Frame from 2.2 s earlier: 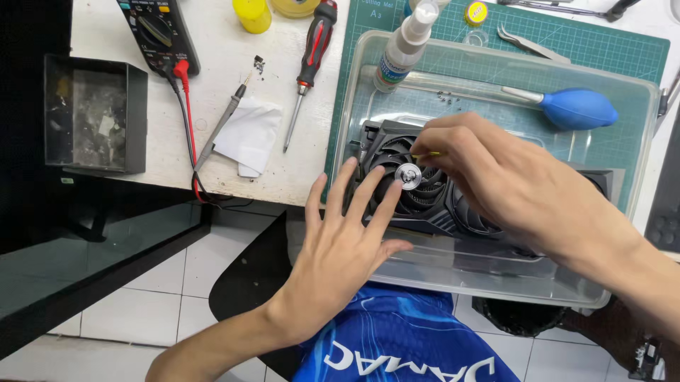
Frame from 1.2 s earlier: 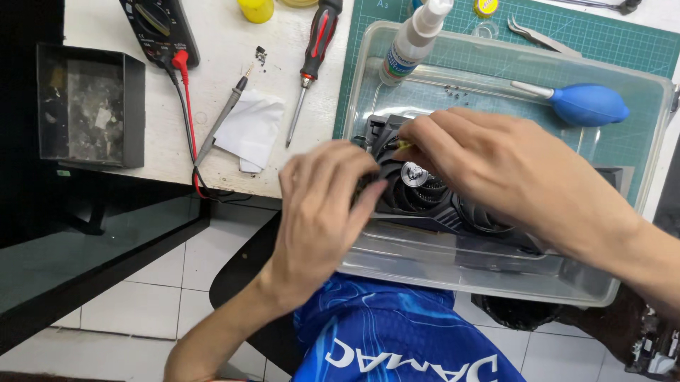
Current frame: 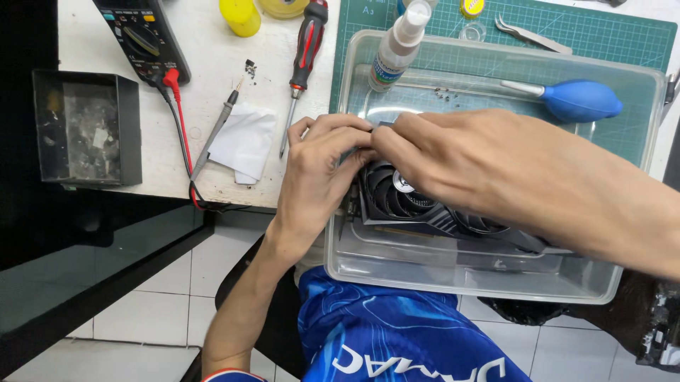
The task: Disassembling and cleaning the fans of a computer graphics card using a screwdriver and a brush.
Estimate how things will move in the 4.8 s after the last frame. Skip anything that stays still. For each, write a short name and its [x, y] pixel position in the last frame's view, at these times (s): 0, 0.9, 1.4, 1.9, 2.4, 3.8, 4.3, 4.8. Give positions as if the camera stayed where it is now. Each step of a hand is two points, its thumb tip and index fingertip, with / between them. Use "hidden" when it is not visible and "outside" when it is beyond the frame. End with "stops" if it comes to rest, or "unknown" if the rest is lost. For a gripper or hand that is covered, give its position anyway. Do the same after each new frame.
yellow-handled screwdriver: hidden hidden [618, 163] [624, 219] [600, 217] [543, 225] hidden hidden
left hand: [375, 151]/[378, 145] [362, 151]/[374, 150] [430, 191]/[441, 170] [492, 223]/[523, 193] [486, 240]/[498, 202] [470, 237]/[492, 204] [471, 237]/[492, 206] [472, 241]/[493, 209]
right hand: [448, 137]/[426, 154] [409, 149]/[403, 163] [579, 166]/[572, 156] [619, 228]/[626, 214] [606, 218]/[620, 214] [541, 236]/[548, 221] [564, 236]/[539, 240] [581, 261]/[549, 218]

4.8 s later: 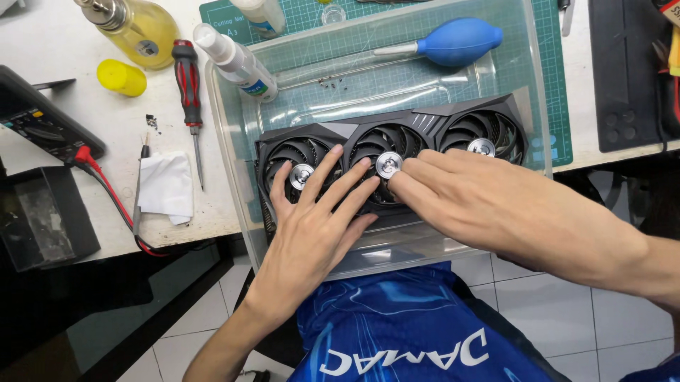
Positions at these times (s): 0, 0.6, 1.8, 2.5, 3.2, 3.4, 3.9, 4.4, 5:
yellow-handled screwdriver: hidden hidden hidden hidden [313, 214] [250, 226] [205, 227] [260, 204] hidden
left hand: [373, 215]/[377, 179] [367, 193]/[385, 192] [380, 192]/[370, 197] [388, 208]/[383, 185] [301, 204]/[302, 196] [264, 222]/[264, 215] [259, 224]/[249, 211] [243, 215]/[258, 194] [244, 213]/[254, 195]
right hand: [465, 206]/[393, 177] [421, 197]/[377, 186] [440, 193]/[382, 184] [495, 199]/[388, 189] [329, 231]/[330, 204] [251, 257]/[269, 212] [221, 242]/[186, 209] [284, 213]/[249, 196] [277, 216]/[237, 211]

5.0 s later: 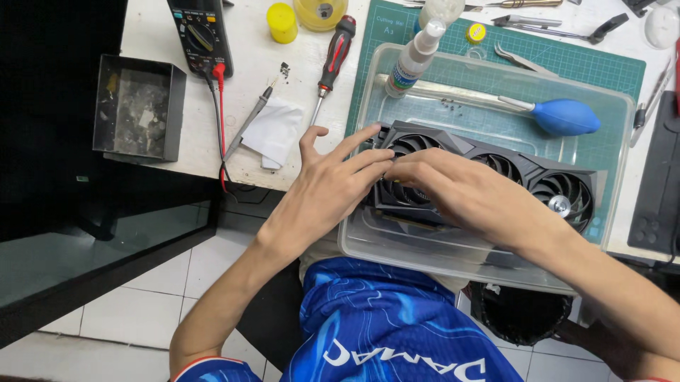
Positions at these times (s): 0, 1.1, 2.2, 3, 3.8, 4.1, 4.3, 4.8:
yellow-handled screwdriver: hidden hidden hidden hidden [589, 210] [577, 207] [568, 203] [520, 193]
left hand: [370, 177]/[389, 166] [389, 184]/[391, 177] [383, 177]/[385, 167] [403, 185]/[401, 147] [431, 203]/[422, 161] [418, 198]/[427, 162] [409, 186]/[424, 150] [403, 179]/[415, 153]
right hand: [420, 188]/[391, 171] [407, 181]/[389, 167] [398, 183]/[408, 201] [553, 153]/[546, 140] [588, 207]/[571, 199] [580, 205]/[566, 196] [571, 201]/[556, 192] [503, 201]/[509, 185]

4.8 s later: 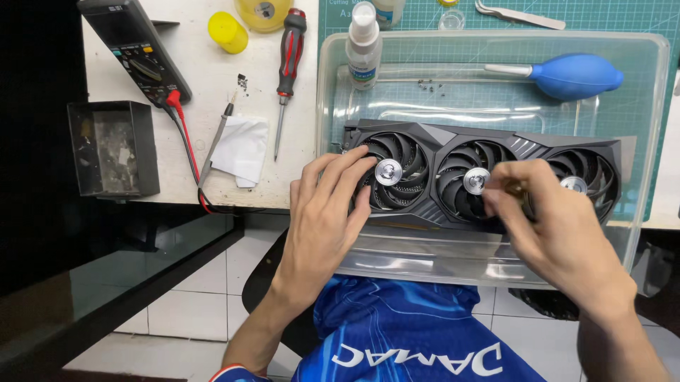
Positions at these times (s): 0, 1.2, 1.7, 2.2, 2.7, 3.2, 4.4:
yellow-handled screwdriver: [510, 188] [414, 162] [431, 145] [445, 158] [445, 156] hidden [451, 165]
left hand: [367, 191]/[374, 161] [365, 190]/[366, 157] [364, 186]/[368, 151] [366, 186]/[376, 154] [364, 184]/[377, 152] [360, 179]/[378, 153] [360, 184]/[382, 154]
right hand: [490, 199]/[496, 180] [412, 195]/[410, 156] [432, 174]/[425, 130] [451, 178]/[450, 154] [433, 172]/[438, 160] [427, 192]/[430, 181] [441, 181]/[440, 161]

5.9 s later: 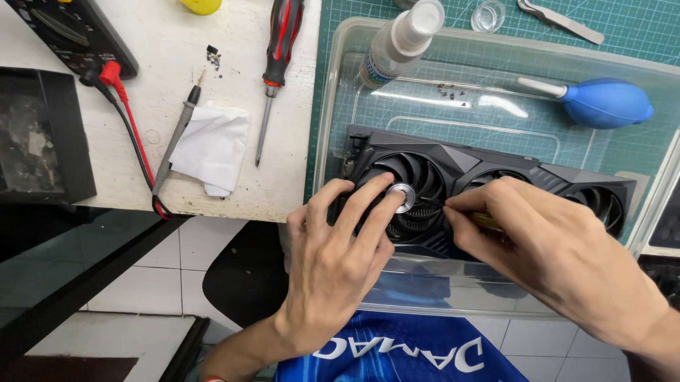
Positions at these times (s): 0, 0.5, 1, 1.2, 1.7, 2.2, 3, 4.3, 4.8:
yellow-handled screwdriver: [472, 216] [490, 203] [516, 223] [524, 228] [452, 209] [447, 216] [440, 227] [565, 255] [651, 275]
left hand: [366, 215]/[396, 194] [381, 220]/[402, 203] [371, 215]/[404, 202] [374, 216]/[405, 202] [377, 213]/[407, 197] [377, 223]/[402, 199] [375, 220]/[392, 203] [375, 221]/[402, 212] [431, 120]/[479, 115]
right hand: [456, 231]/[464, 216] [467, 216]/[477, 205] [505, 230]/[506, 219] [511, 237]/[513, 223] [447, 229]/[444, 204] [414, 234]/[411, 204] [420, 229]/[417, 207] [561, 274]/[569, 241] [648, 281]/[658, 262]

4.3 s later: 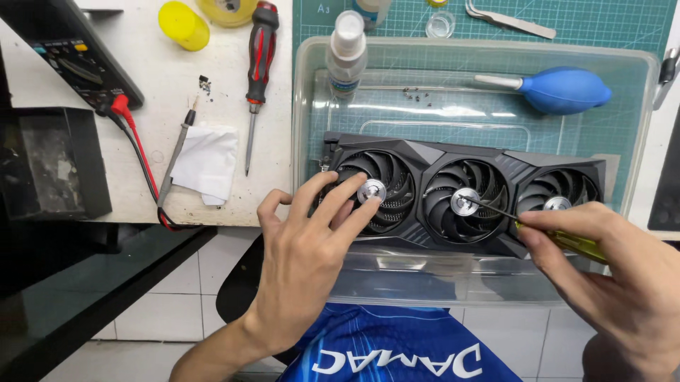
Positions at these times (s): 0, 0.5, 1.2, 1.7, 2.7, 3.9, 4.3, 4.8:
yellow-handled screwdriver: [527, 224] [626, 242] [655, 253] [526, 278] [510, 285] [441, 203] [424, 197] [398, 199]
tiny dark screw: hidden hidden hidden [466, 255] [429, 265] [393, 196] hidden hidden
left hand: [351, 209]/[372, 197] [394, 114]/[437, 106] [521, 130]/[515, 132] [445, 250]/[437, 236] [426, 273]/[408, 258] [383, 219]/[383, 179] [378, 217]/[377, 175] [377, 216]/[377, 174]
right hand: [526, 243]/[527, 210] [624, 248]/[631, 229] [661, 264]/[674, 242] [532, 290]/[540, 266] [556, 317]/[527, 270] [462, 214]/[444, 190] [455, 213]/[417, 186] [405, 232]/[403, 196]

